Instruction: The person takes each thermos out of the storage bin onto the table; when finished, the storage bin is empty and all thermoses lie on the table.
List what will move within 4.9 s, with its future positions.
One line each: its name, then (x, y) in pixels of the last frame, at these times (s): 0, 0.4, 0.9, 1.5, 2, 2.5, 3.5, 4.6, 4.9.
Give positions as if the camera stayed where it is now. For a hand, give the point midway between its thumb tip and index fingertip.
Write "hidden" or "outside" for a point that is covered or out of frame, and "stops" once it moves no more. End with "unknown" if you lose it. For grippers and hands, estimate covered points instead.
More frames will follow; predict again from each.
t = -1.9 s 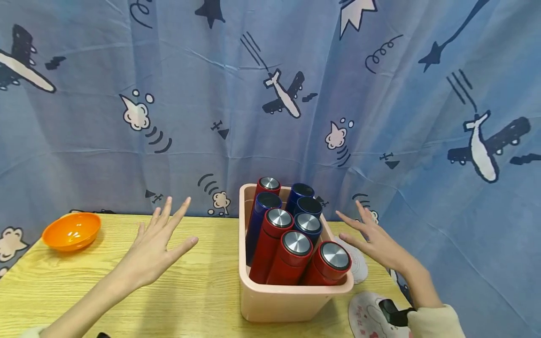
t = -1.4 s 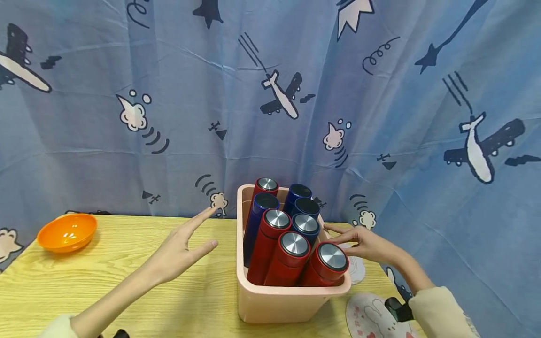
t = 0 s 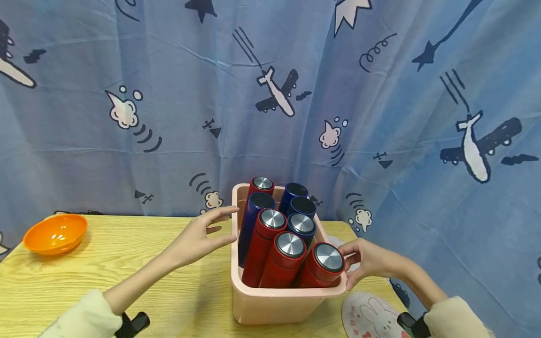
left hand: (247, 221) (256, 203) (260, 186) (265, 183) (269, 184) (269, 185) (268, 189) (264, 181) (262, 172)

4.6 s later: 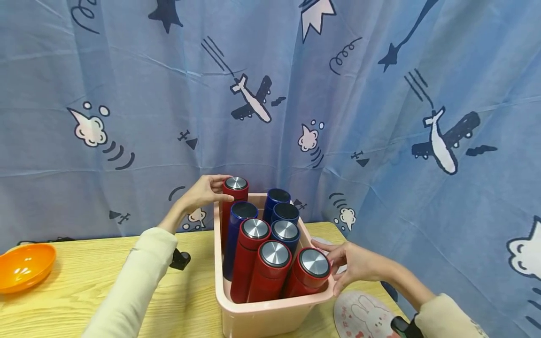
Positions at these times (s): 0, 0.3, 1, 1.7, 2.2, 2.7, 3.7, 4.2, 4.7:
red thermos with silver cap: (230, 203) (230, 199) (229, 181) (208, 168) (189, 177) (173, 200) (171, 240) (175, 234) (182, 228)
left hand: (244, 188) (241, 180) (234, 153) (212, 132) (193, 139) (180, 164) (180, 208) (183, 204) (190, 199)

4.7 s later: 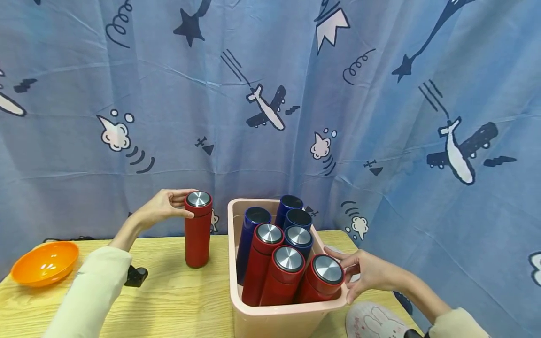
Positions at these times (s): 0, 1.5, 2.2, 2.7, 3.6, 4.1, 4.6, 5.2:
left hand: (206, 202) (202, 194) (187, 194) (187, 196) (212, 208) (233, 210) (254, 213) (261, 213)

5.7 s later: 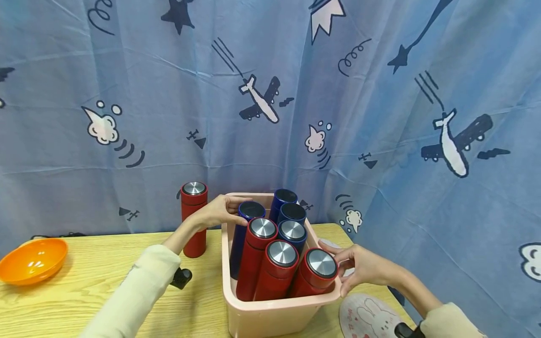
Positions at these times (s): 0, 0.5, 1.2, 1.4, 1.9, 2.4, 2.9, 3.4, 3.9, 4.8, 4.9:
blue thermos with black cap: (240, 235) (240, 234) (241, 226) (241, 222) (243, 203) (239, 189) (224, 182) (203, 198) (182, 217) (161, 244) (159, 243)
left hand: (260, 211) (260, 212) (256, 200) (256, 195) (255, 171) (247, 148) (229, 136) (210, 151) (188, 176) (174, 208) (172, 209)

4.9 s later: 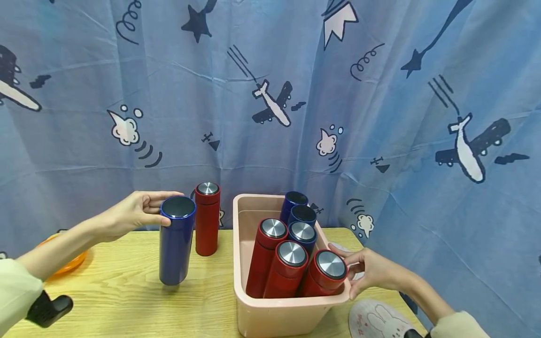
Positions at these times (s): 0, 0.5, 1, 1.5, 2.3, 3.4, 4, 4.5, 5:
blue thermos with black cap: (176, 240) (168, 235) (166, 229) (176, 224) (177, 221) stops
left hand: (188, 208) (179, 205) (175, 200) (184, 196) (180, 194) (162, 189) (184, 201) (213, 217) (245, 232)

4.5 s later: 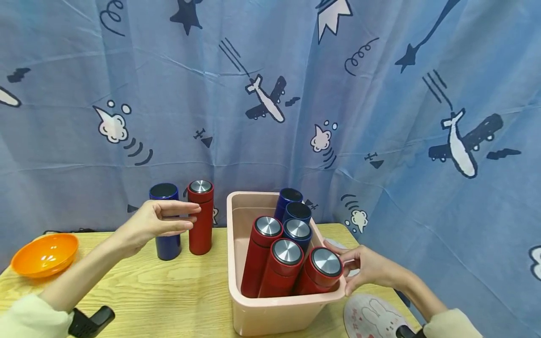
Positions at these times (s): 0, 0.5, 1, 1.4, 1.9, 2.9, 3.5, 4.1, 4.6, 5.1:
red thermos with silver cap: (257, 256) (257, 256) (257, 256) (257, 256) (257, 257) (256, 256) (256, 252) (255, 242) (254, 232) (250, 219)
left hand: (206, 216) (240, 231) (259, 231) (267, 225) (274, 226) (274, 227) (273, 223) (274, 206) (268, 191) (258, 172)

